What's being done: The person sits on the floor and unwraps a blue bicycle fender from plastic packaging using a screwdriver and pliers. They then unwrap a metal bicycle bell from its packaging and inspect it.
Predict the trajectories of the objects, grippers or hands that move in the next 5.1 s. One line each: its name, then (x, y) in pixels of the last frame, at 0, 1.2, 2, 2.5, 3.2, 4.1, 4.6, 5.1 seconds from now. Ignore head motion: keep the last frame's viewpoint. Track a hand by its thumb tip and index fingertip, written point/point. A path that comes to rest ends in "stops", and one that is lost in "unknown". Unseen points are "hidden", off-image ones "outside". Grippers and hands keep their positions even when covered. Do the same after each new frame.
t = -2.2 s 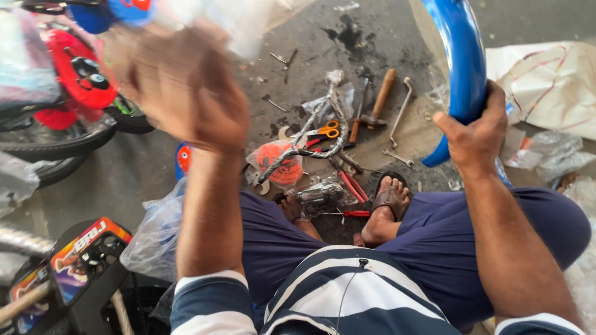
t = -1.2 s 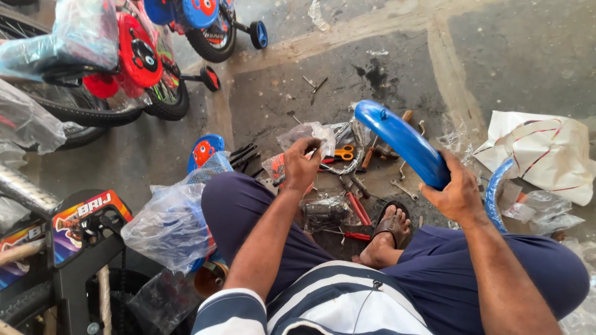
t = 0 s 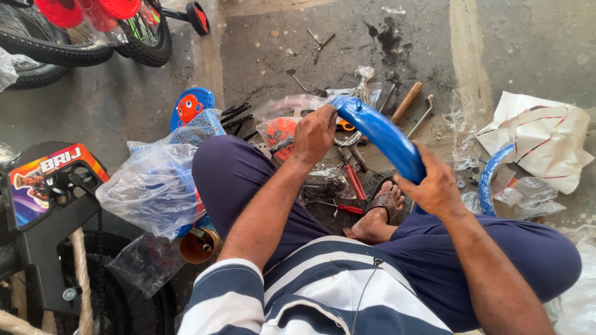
blue bicycle fender: (386, 138) (376, 136) (362, 147) (374, 141) (373, 141) (339, 112) (336, 112) (375, 133)
long clear plastic sleeve: (298, 104) (304, 84) (288, 87) (251, 76) (278, 85) (298, 67) (311, 76) (376, 97)
left hand: (337, 111)/(334, 111) (343, 117)/(342, 115) (347, 132)/(345, 128) (322, 99)/(328, 101) (320, 103)/(338, 101) (349, 123)/(364, 115) (340, 117)/(362, 113) (378, 180)/(384, 170)
right hand: (396, 176)/(413, 140) (393, 170)/(406, 131) (355, 173)/(375, 146) (379, 170)/(371, 153) (371, 174)/(368, 152) (345, 190)/(362, 165) (336, 193)/(350, 175) (370, 163)/(396, 133)

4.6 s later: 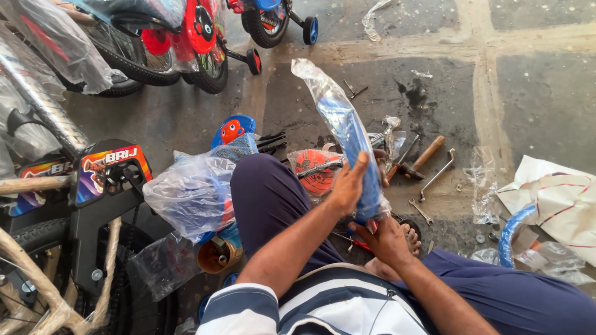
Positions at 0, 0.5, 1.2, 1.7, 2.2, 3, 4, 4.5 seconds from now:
blue bicycle fender: (359, 154) (394, 177) (397, 178) (405, 181) (412, 187) (407, 195) (409, 190) (407, 188)
long clear plastic sleeve: (341, 121) (397, 145) (403, 150) (417, 158) (422, 163) (425, 181) (427, 171) (417, 174)
left hand: (362, 156)/(383, 156) (395, 223)/(402, 215) (384, 187)/(389, 182) (394, 191)/(398, 193) (401, 224)/(397, 210) (399, 229)/(393, 193) (400, 220)/(392, 189) (395, 223)/(391, 193)
right hand: (353, 228)/(369, 213) (388, 202)/(414, 179) (385, 206)/(402, 188) (395, 209)/(404, 200) (403, 206)/(415, 189) (446, 178)/(434, 196) (434, 185)/(436, 180) (423, 191)/(423, 181)

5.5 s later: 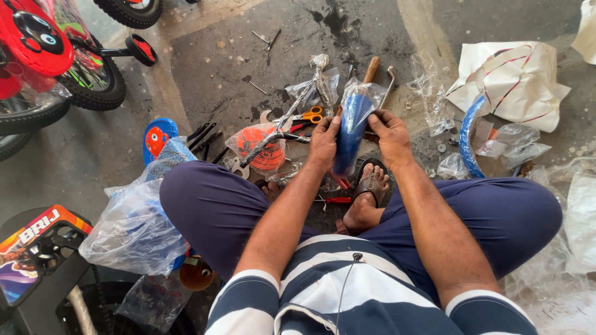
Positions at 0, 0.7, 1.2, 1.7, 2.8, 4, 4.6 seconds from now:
blue bicycle fender: (352, 128) (361, 118) (358, 110) (349, 108) (347, 113) (351, 112) (291, 105)
long clear plastic sleeve: (356, 114) (362, 107) (359, 103) (351, 102) (349, 107) (351, 106) (286, 93)
left hand: (337, 117)/(343, 120) (338, 123)/(343, 130) (350, 129)/(343, 128) (371, 135)/(345, 122) (370, 142)/(348, 114) (354, 127)/(354, 124) (304, 78)/(284, 63)
right hand: (373, 116)/(367, 115) (368, 124)/(363, 123) (348, 159)/(360, 136) (365, 166)/(364, 150) (360, 115)/(386, 75) (360, 123)/(358, 116) (331, 162)/(325, 147)

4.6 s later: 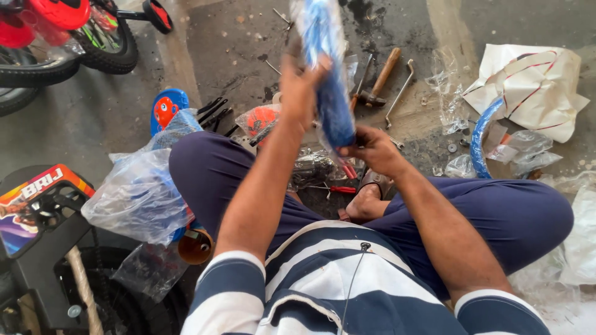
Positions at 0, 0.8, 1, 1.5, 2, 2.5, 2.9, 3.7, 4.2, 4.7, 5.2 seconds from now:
blue bicycle fender: (330, 79) (356, 56) (439, 66) (537, 123) (527, 123) stops
long clear plastic sleeve: (326, 65) (352, 47) (436, 57) (537, 123) (527, 123) stops
shiny steel bottle: (315, 169) (315, 169) (315, 169) (315, 169) (321, 155) (347, 94) (371, 97) (404, 91) (399, 100) (411, 80) (414, 93)
small clear plastic bag: (317, 167) (317, 167) (317, 167) (317, 167) (321, 155) (350, 108) (373, 112) (387, 105) (402, 111) (402, 91) (403, 111)
left hand: (327, 63)/(306, 46) (344, 87)/(334, 69) (350, 118)/(348, 104) (303, 72)/(307, 73) (307, 77)/(310, 75) (361, 122)/(337, 92) (339, 108)/(330, 94) (341, 107)/(330, 101) (341, 116)/(335, 100) (341, 123)/(332, 92) (343, 132)/(337, 99)
right hand: (343, 152)/(338, 137) (351, 131)/(378, 97) (418, 114)/(439, 105) (472, 136)/(502, 149) (339, 181)/(331, 155) (365, 148)/(372, 119) (414, 113)/(399, 107) (383, 122)/(394, 112) (432, 105)/(429, 108) (468, 101)/(479, 98) (406, 125)/(430, 97)

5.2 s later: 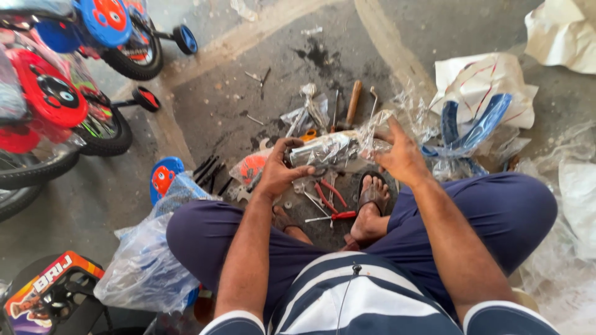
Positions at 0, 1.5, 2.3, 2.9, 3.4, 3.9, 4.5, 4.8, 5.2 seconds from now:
shiny steel bottle: (321, 152) (318, 153) (327, 144) (327, 156) (312, 170) (313, 168) (317, 164) (329, 160) (336, 143)
small clear plastic bag: (352, 147) (332, 155) (313, 147) (321, 189) stops
round black bottle cap: hidden (363, 151) (376, 141) (361, 151) (338, 167) (335, 167) (390, 168) (398, 174) (398, 174)
left hand: (315, 170)/(303, 142) (286, 143)/(294, 146) (270, 144)/(274, 151) (328, 180)/(308, 155) (316, 174)/(321, 156) (318, 175)/(318, 154) (332, 173)/(322, 149) (328, 162)/(332, 144) (316, 158)/(334, 145)
right hand: (372, 151)/(387, 121) (355, 155)/(363, 141) (375, 136)/(375, 132) (350, 150)/(353, 148) (331, 185)/(335, 155) (338, 182)/(331, 159) (389, 181)/(394, 161) (363, 144)/(360, 148) (343, 140)/(339, 138)

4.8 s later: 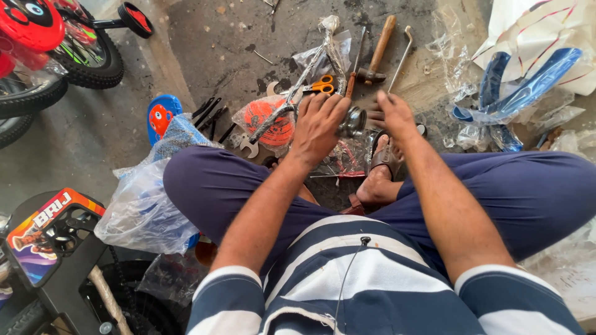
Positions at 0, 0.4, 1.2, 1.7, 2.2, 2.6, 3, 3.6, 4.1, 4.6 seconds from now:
shiny steel bottle: (343, 120) (347, 95) (318, 111) (297, 119) (296, 108) (303, 104) (294, 92) (260, 93) (294, 101) (301, 111)
small clear plastic bag: (341, 160) (341, 160) (341, 160) (341, 160) (341, 160) (281, 155) (238, 165) (260, 141) (277, 146) (277, 146)
black plastic ring clamp: hidden hidden hidden hidden hidden hidden hidden (317, 157) (334, 163) (372, 121)
left hand: (340, 118)/(347, 98) (327, 112)/(348, 98) (331, 127)/(338, 115) (315, 137)/(297, 99) (312, 126)/(288, 89) (319, 121)/(292, 86) (316, 107)/(278, 75) (291, 100)/(245, 75) (316, 116)/(280, 80) (318, 137)/(305, 94)
right hand: (382, 99)/(377, 103) (360, 94)/(356, 90) (354, 103)/(342, 106) (407, 106)/(411, 102) (384, 109)/(386, 101) (301, 168)/(290, 156) (334, 151)/(333, 146) (323, 130)/(327, 120) (339, 157)/(336, 153) (384, 126)/(377, 115)

